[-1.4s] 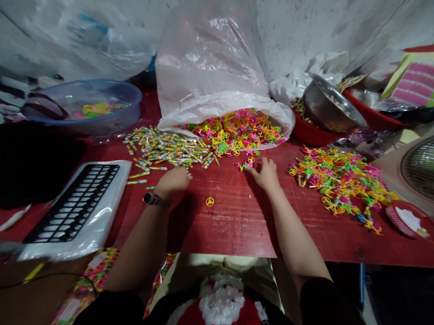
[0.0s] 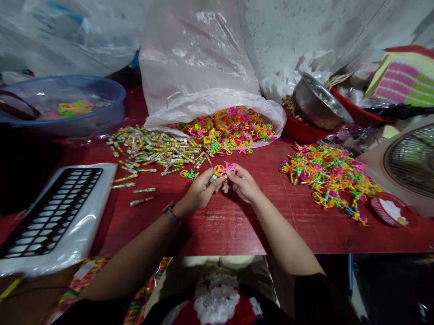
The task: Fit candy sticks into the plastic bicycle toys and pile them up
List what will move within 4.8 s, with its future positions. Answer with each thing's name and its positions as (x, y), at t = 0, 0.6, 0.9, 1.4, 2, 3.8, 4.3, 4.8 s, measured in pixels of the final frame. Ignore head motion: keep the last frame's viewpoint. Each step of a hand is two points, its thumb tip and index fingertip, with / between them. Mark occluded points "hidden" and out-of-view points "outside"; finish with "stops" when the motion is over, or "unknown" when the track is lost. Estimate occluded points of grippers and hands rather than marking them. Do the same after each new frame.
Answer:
pink toy bicycle with yellow wheels: (224, 171) (225, 173) (223, 174) (316, 145) hidden hidden hidden hidden
pink toy bicycle with yellow wheels: hidden hidden hidden hidden hidden hidden (227, 152) (234, 160)
wrapped candy stick: hidden hidden hidden (158, 152) (186, 157) hidden hidden hidden
bunch of wrapped candy sticks: hidden hidden hidden hidden hidden (153, 190) (152, 190) (126, 187)
left hand: (223, 178)/(225, 179) (220, 178)/(221, 182) (222, 181)/(226, 178) (169, 145)/(172, 152) (188, 153)/(193, 157) (147, 194)/(150, 192) (154, 194)/(157, 194) (141, 183)/(137, 184)
right hand: (226, 172)/(224, 173) (225, 173)/(227, 176) (223, 174)/(230, 180) (308, 149)/(325, 144) (194, 178)/(197, 177) (277, 153)/(279, 148) (227, 167)/(226, 164) (235, 170)/(240, 165)

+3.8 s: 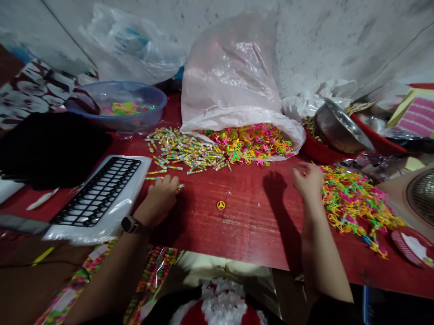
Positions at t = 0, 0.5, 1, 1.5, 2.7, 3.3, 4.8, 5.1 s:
pink toy bicycle with yellow wheels: hidden (247, 162) (252, 170) (251, 173) (250, 173) (251, 174) (271, 171) (275, 169)
bunch of wrapped candy sticks: (178, 187) (179, 187) (161, 181) (182, 192) (196, 160) (210, 187) (249, 200) (251, 201)
left hand: (173, 189)/(175, 188) (181, 190)/(182, 191) (174, 179)/(169, 179) (181, 192)/(183, 192) (203, 166)/(197, 162) (216, 190)/(209, 190) (241, 199)/(241, 200) (241, 200)/(244, 201)
right hand: (295, 170)/(298, 165) (244, 176)/(244, 173) (252, 180)/(257, 176) (251, 180)/(254, 178) (251, 182)/(254, 180) (250, 182)/(253, 181) (266, 174)/(268, 182) (274, 171)/(274, 177)

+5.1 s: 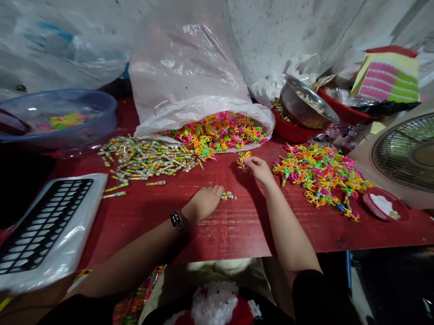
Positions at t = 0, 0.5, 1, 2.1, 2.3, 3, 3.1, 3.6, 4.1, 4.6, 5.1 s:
pink toy bicycle with yellow wheels: (244, 158) (218, 171) (215, 171) (215, 173) (214, 172) hidden hidden hidden hidden hidden hidden
yellow toy bicycle: hidden (239, 162) (239, 162) (239, 162) (239, 162) (239, 162) (239, 162) (229, 162) (213, 175) (272, 147) hidden
bunch of wrapped candy sticks: (227, 195) (211, 178) (206, 176) (206, 184) (206, 184) (204, 174) (206, 176) (206, 176) (206, 182) (199, 172) (201, 175)
left hand: (215, 196)/(220, 197) (215, 182)/(216, 181) (213, 179)/(213, 180) (210, 185)/(210, 184) (207, 188)/(210, 184) (210, 176)/(210, 175) (210, 177)/(210, 176) (211, 176)/(212, 186) (211, 183)/(213, 182) (205, 170)/(210, 173) (212, 175)/(214, 181)
right hand: (243, 160)/(245, 166) (219, 171)/(219, 175) (219, 171)/(220, 175) (217, 171)/(220, 176) (217, 171)/(220, 177) (278, 151)/(287, 150) (257, 157)/(263, 153) (228, 165)/(230, 165) (215, 172)/(219, 176) (275, 152)/(278, 153) unknown

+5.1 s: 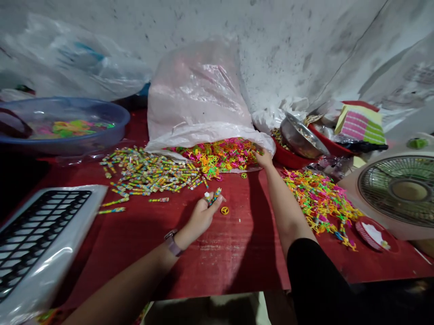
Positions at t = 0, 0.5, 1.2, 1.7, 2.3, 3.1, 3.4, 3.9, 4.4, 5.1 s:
orange toy bicycle: hidden hidden (233, 186) (228, 188) (227, 192) (223, 193) (284, 174) hidden hidden hidden
green toy bicycle with pink wheel: hidden hidden hidden hidden hidden hidden (241, 190) (241, 190) (242, 189) (228, 201)
bunch of wrapped candy sticks: (213, 196) (211, 195) (209, 192) (215, 198) (220, 200) (216, 203) (210, 196) (213, 204) (222, 198) (221, 206)
left hand: (225, 197)/(224, 203) (223, 195)/(219, 202) (220, 192)/(215, 201) (226, 198)/(228, 197) (227, 202)/(224, 207) (226, 202)/(222, 210) (221, 193)/(222, 197) (220, 192)/(221, 201) (224, 200)/(227, 202) (228, 206)/(230, 213)

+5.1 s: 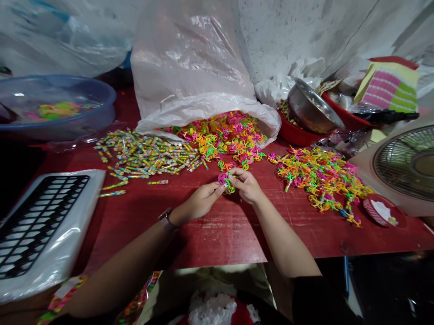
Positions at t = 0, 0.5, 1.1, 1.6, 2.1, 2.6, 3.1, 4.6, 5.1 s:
green toy bicycle with pink wheel: (227, 181) (221, 182) (286, 150) hidden hidden hidden hidden hidden hidden
bunch of wrapped candy sticks: hidden hidden hidden hidden (199, 176) (202, 177) (206, 170) (209, 181) (209, 182)
left hand: (226, 187)/(230, 194) (226, 186)/(219, 198) (208, 170)/(206, 166) (199, 181)/(197, 176) (198, 183)/(198, 177) (202, 179)/(195, 171) (203, 176)/(201, 174) (221, 182)/(216, 181) (218, 183)/(210, 185)
right hand: (229, 178)/(228, 178) (222, 175)/(226, 181) (285, 155)/(280, 152) (235, 177)/(235, 170) (245, 171)/(243, 162) (239, 178)/(231, 171) (235, 180)/(231, 176) (226, 177)/(226, 181) (217, 178)/(225, 183)

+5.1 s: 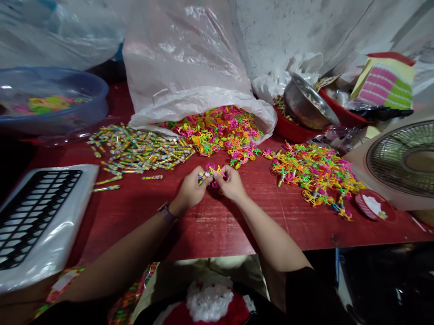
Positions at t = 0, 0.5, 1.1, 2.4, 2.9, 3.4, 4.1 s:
pink toy bicycle with yellow wheels: hidden hidden hidden (234, 161) (226, 163) (222, 179) (223, 181)
bunch of wrapped candy sticks: (203, 177) (204, 176) (205, 174) (192, 166) (213, 173) (216, 181) (219, 183)
right hand: (211, 172)/(219, 177) (252, 156)/(256, 155) (221, 166)/(224, 171) (265, 158)/(265, 147) (229, 161)/(233, 166) (223, 161)/(224, 169) (220, 162)/(224, 172)

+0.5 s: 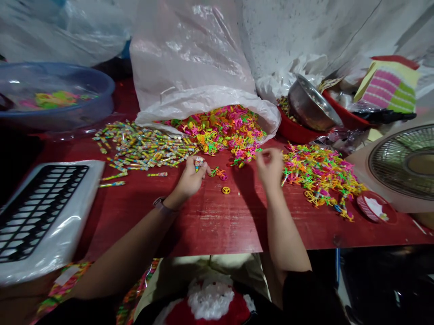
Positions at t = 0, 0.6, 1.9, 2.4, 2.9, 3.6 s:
toy bicycle with yellow and pink wheels: (218, 172) (226, 170) hidden hidden hidden hidden
pink toy bicycle with yellow wheels: hidden hidden (239, 160) (232, 161) (228, 178) (229, 180)
bunch of wrapped candy sticks: (209, 174) (211, 173) (198, 164) (219, 171) (221, 179) (225, 181)
right hand: (258, 155)/(261, 155) (227, 165)/(229, 169) (270, 158)/(270, 147) (234, 160)/(238, 165) (230, 160)/(229, 168) (226, 161)/(229, 171)

